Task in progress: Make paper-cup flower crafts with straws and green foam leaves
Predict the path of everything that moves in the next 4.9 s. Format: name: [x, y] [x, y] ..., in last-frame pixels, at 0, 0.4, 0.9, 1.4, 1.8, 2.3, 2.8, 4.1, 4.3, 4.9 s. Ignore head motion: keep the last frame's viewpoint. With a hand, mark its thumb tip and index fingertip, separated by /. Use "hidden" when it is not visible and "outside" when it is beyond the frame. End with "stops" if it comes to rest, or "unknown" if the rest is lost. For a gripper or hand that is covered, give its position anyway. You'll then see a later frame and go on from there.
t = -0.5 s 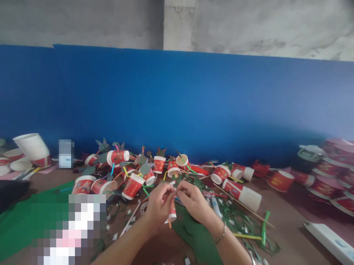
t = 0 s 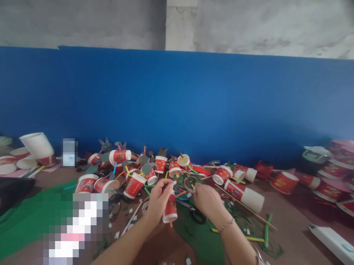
left hand: [171, 184]/[173, 185] [171, 187]/[176, 185] [174, 189]/[179, 187] [173, 187]/[168, 171] [175, 189]/[172, 173] [175, 189]/[172, 174] [178, 189]/[178, 184] [173, 190]/[175, 194] [173, 190]/[176, 195] [173, 189]/[175, 191]
right hand: [199, 192]/[196, 194] [184, 185]/[183, 190] [181, 186]/[181, 190] [179, 186]/[177, 192] [180, 187]/[177, 192] [180, 188]/[174, 187] [181, 184]/[179, 189] [180, 190]/[177, 195] [181, 192]/[178, 197] [185, 189]/[183, 193]

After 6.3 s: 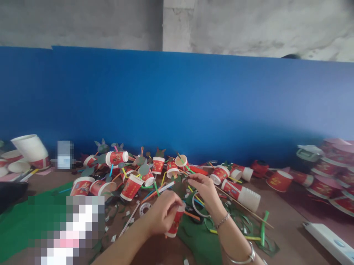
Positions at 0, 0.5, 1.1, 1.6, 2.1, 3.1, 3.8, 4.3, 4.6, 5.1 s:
red paper cup with orange straw and green foam: [175, 221] [177, 227] [177, 226] [177, 227] [171, 221] [155, 197] [153, 196] [151, 195] [153, 197] [158, 203]
left hand: [175, 207]/[181, 208] [178, 212]/[185, 216] [178, 212]/[185, 214] [177, 213]/[184, 214] [172, 203]/[177, 203] [174, 203]/[182, 184] [172, 197]/[178, 188] [174, 193]/[179, 189] [174, 192]/[177, 194] [171, 193]/[174, 194]
right hand: [188, 179]/[188, 178] [185, 184]/[183, 183] [183, 184]/[182, 183] [181, 187]/[181, 181] [187, 181]/[181, 173] [184, 190]/[181, 191] [185, 190]/[181, 191] [181, 192]/[177, 193] [179, 191]/[175, 194] [177, 192]/[179, 198]

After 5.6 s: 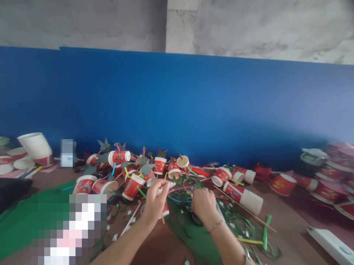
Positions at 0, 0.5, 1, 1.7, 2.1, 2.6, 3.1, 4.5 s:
left hand: [168, 184]/[170, 186] [170, 185]/[170, 187] [171, 186]/[170, 188] [172, 188]/[169, 181] [173, 186]/[173, 185] stops
right hand: [195, 197]/[194, 199] [175, 211]/[172, 208] [174, 214]/[172, 208] [178, 213]/[175, 208] [179, 215]/[175, 209] [181, 190]/[179, 193] [177, 185]/[176, 189] [177, 187]/[176, 189]

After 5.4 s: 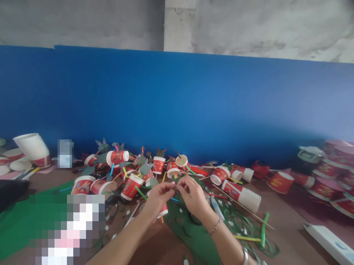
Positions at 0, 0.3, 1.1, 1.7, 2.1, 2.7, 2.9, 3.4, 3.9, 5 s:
left hand: [177, 191]/[177, 187] [172, 185]/[171, 177] [173, 189]/[174, 187] [174, 188]/[174, 190] [170, 183]/[170, 189] [170, 186]/[170, 194] stops
right hand: [180, 185]/[178, 189] [179, 186]/[177, 190] [176, 191]/[175, 195] [176, 192]/[176, 186] [177, 183]/[175, 186] [173, 189]/[172, 197] stops

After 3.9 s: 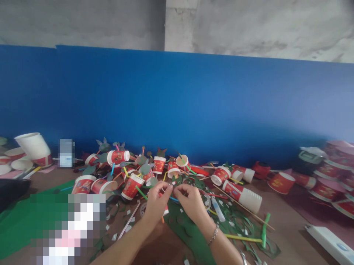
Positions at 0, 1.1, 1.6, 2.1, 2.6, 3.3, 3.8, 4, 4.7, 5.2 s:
left hand: [172, 185]/[172, 193] [173, 186]/[172, 194] [174, 188]/[174, 196] [173, 186]/[173, 193] [174, 188]/[174, 196] [175, 188]/[174, 196] [174, 186]/[173, 194] [176, 188]/[175, 196] [172, 186]/[171, 189] [168, 186]/[171, 183]
right hand: [175, 189]/[173, 196] [174, 189]/[173, 198] [177, 192]/[177, 198] [173, 189]/[173, 198] [175, 191]/[176, 199] [176, 192]/[177, 199] [174, 190]/[174, 198] [177, 193]/[179, 199] [185, 194]/[179, 194] [179, 187]/[178, 190]

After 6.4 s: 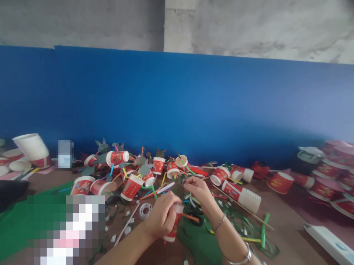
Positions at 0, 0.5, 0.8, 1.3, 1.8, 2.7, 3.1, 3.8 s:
red paper cup with orange straw and green foam: [174, 224] [174, 225] [175, 225] [176, 226] [175, 227] [162, 214] [161, 211] [158, 206]
left hand: [172, 207]/[181, 205] [173, 205]/[181, 205] [174, 207]/[182, 207] [174, 210]/[182, 209] [174, 214]/[184, 211] [160, 195]/[164, 190] [174, 232]/[182, 236] [171, 221]/[183, 213]
right hand: [184, 185]/[186, 186] [181, 187]/[184, 181] [183, 188]/[185, 181] [180, 182]/[180, 178] [176, 184]/[176, 188] [188, 211]/[181, 204] [186, 223]/[180, 214] [186, 221]/[182, 220]

